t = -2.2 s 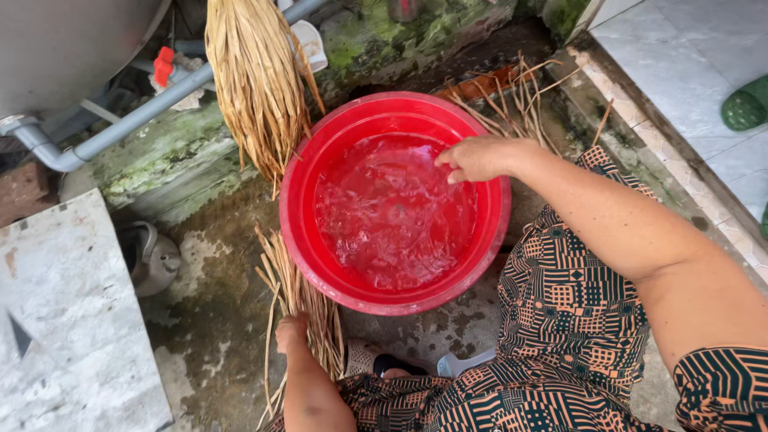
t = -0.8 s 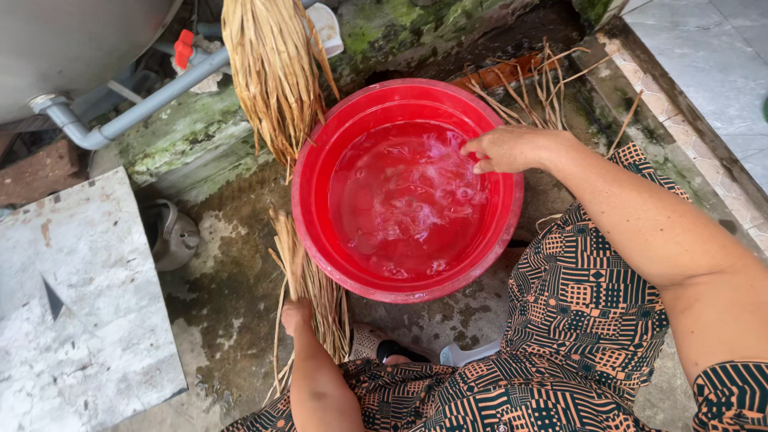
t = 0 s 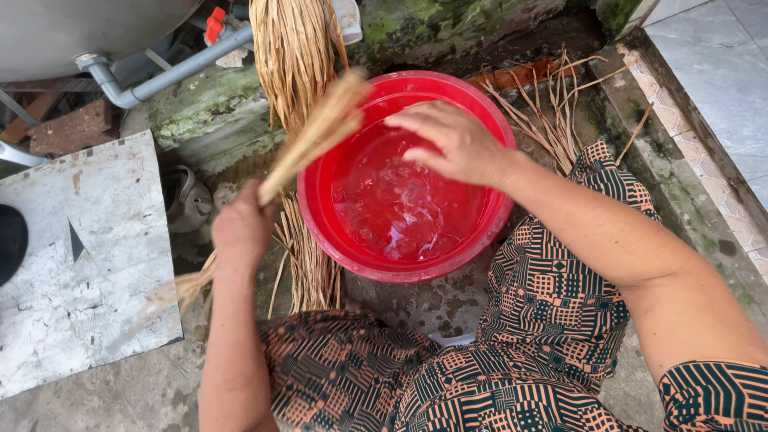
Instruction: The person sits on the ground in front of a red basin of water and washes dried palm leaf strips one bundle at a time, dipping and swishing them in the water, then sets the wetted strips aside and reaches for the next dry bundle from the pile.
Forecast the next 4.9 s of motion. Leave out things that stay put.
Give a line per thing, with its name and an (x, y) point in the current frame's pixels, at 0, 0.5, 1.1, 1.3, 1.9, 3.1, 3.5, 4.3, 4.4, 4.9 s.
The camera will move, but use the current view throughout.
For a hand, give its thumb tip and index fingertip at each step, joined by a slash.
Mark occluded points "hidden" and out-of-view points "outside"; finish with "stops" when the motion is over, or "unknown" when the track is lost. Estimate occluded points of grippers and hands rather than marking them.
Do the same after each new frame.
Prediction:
bundle of dried palm leaf strips: (274, 182) (351, 177) (375, 162) (338, 154) (386, 173) (418, 159) (460, 153) (409, 150) (416, 149) (385, 126)
left hand: (276, 201)/(260, 188) (353, 178)/(360, 155) (335, 191)/(332, 175) (340, 200)/(337, 184) (364, 212)/(363, 197) (417, 195)/(421, 205) (401, 222)/(406, 232) (397, 190)/(399, 194) (392, 197)/(393, 201) (367, 177)/(375, 170)
right hand: (404, 165)/(387, 124) (402, 194)/(406, 183) (431, 177)/(454, 158) (400, 219)/(397, 191) (428, 224)/(427, 217) (412, 154)/(407, 160) (507, 68)/(490, 86) (437, 118)/(430, 140) (475, 93)/(461, 114) (412, 139)/(411, 160)

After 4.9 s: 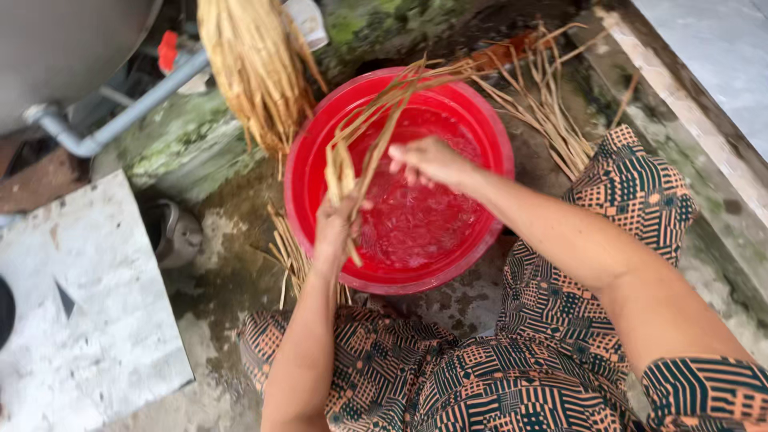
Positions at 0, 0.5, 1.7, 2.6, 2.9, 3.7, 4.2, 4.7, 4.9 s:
bundle of dried palm leaf strips: (366, 138) (412, 149) (396, 148) (413, 177) (394, 162) (390, 141) (384, 144) (426, 175) (437, 189)
left hand: (356, 194)/(362, 185) (402, 210)/(404, 210) (390, 207)/(393, 205) (353, 225)/(356, 219) (333, 213)/(332, 213) (344, 189)/(344, 184) (350, 184)/(354, 182) (413, 219)/(411, 225) (395, 230)/(397, 230)
right hand: (396, 147)/(398, 167) (439, 127)/(434, 138) (392, 162)/(392, 177) (492, 107)/(495, 102) (480, 100)/(491, 97) (645, 349)/(639, 355) (488, 148)/(478, 139) (403, 165)/(404, 177) (462, 127)/(455, 139)

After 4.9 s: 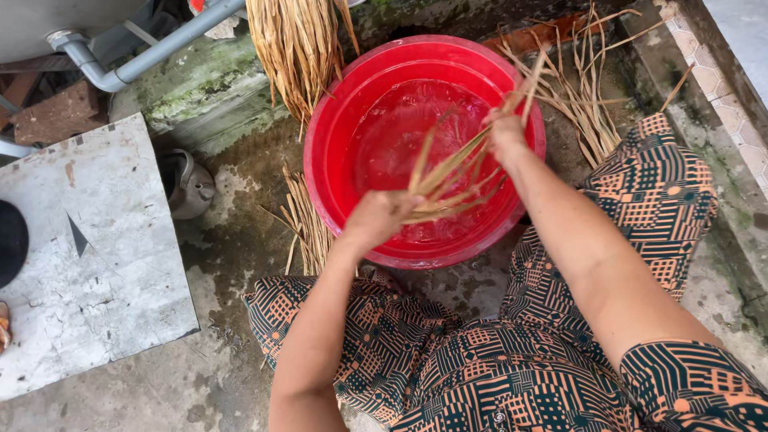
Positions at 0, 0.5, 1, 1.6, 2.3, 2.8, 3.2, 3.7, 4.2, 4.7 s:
bundle of dried palm leaf strips: (462, 166) (432, 133) (450, 170) (389, 133) (440, 168) (414, 137) (414, 139) (423, 132) (398, 137) (398, 129)
left hand: (417, 201)/(418, 203) (395, 189)/(392, 173) (384, 211)/(389, 199) (377, 185)/(377, 180) (373, 205)/(383, 221) (413, 196)/(412, 193) (394, 190)/(400, 192) (421, 191)/(424, 196) (423, 179)/(424, 163) (402, 167)/(415, 162)
right hand: (494, 105)/(485, 116) (417, 147)/(413, 161) (487, 115)/(481, 124) (416, 157)/(401, 180) (514, 101)/(491, 111) (410, 160)/(403, 170) (464, 116)/(440, 129) (414, 153)/(405, 158) (421, 156)/(411, 157) (412, 174)/(404, 167)

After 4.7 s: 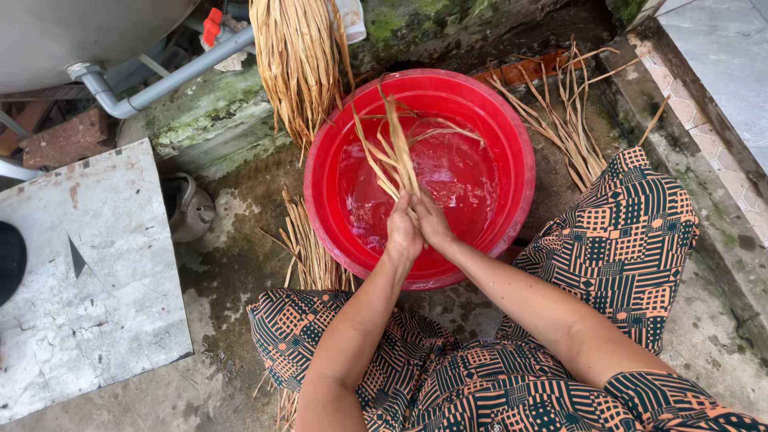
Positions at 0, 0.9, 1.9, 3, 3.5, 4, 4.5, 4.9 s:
bundle of dried palm leaf strips: (397, 156) (405, 164) (442, 150) (464, 161) (458, 178) (416, 175) (466, 180) (426, 186)
left hand: (401, 192)/(414, 188) (414, 204)/(422, 224) (384, 213)/(381, 205) (442, 212)/(446, 209) (449, 209)/(449, 219) (419, 194)/(426, 201) (451, 216)/(453, 229) (433, 199)/(440, 217)
right hand: (411, 199)/(402, 192) (404, 190)/(400, 195) (473, 85)/(465, 86) (490, 96)/(468, 114) (457, 121)/(451, 127) (417, 144)/(410, 156) (488, 99)/(464, 114) (412, 162)/(406, 166)

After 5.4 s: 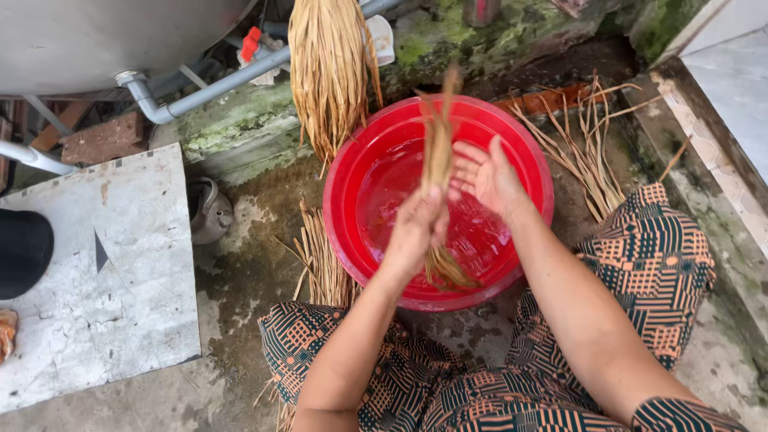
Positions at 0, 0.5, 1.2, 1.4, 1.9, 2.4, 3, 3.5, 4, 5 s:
bundle of dried palm leaf strips: (437, 174) (400, 217) (399, 202) (398, 205) (405, 188) (414, 180) (445, 201) (485, 189) (702, 201) hidden
left hand: (435, 192)/(452, 203) (416, 208)/(380, 211) (436, 230)/(439, 236) (435, 227)/(438, 233) (455, 237)/(460, 238) (435, 239)/(437, 235) (446, 241)/(449, 248) (432, 161)/(426, 146) unknown
right hand: (493, 133)/(454, 143) (477, 182)/(487, 181) (434, 222)/(434, 226) (440, 238)/(440, 239) (434, 227)/(431, 236) (469, 201)/(476, 203) (427, 270)/(435, 274) (562, 209)/(560, 201) (706, 235)/(706, 232) (599, 143)/(594, 130)

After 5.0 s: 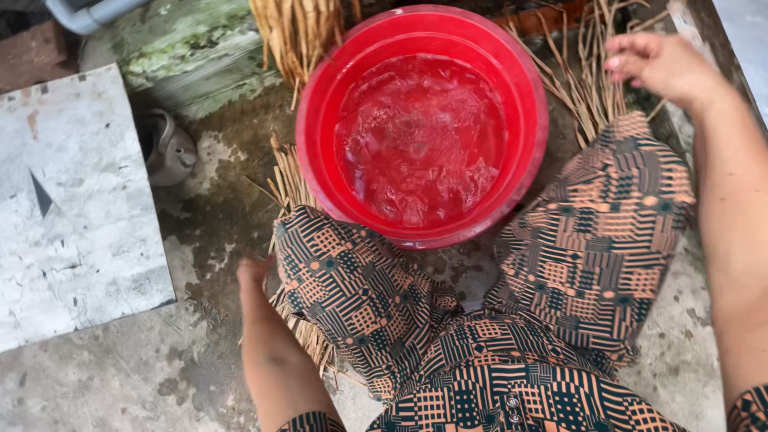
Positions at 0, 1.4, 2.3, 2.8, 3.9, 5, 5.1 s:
bundle of dried palm leaf strips: hidden (257, 226) (271, 120) (382, 104) (381, 111) (390, 121) (390, 122)
left hand: (281, 242)/(253, 242) (267, 228)/(270, 225) (378, 129)/(376, 122) (395, 146)/(378, 132) (387, 188)/(385, 163) (410, 169)/(419, 172) (409, 179)/(414, 184)
right hand: (604, 63)/(599, 49) (526, 94)/(519, 70) (393, 166)/(386, 118) (422, 148)/(442, 112) (387, 158)/(390, 154) (427, 177)/(426, 178) (437, 169)/(435, 171)

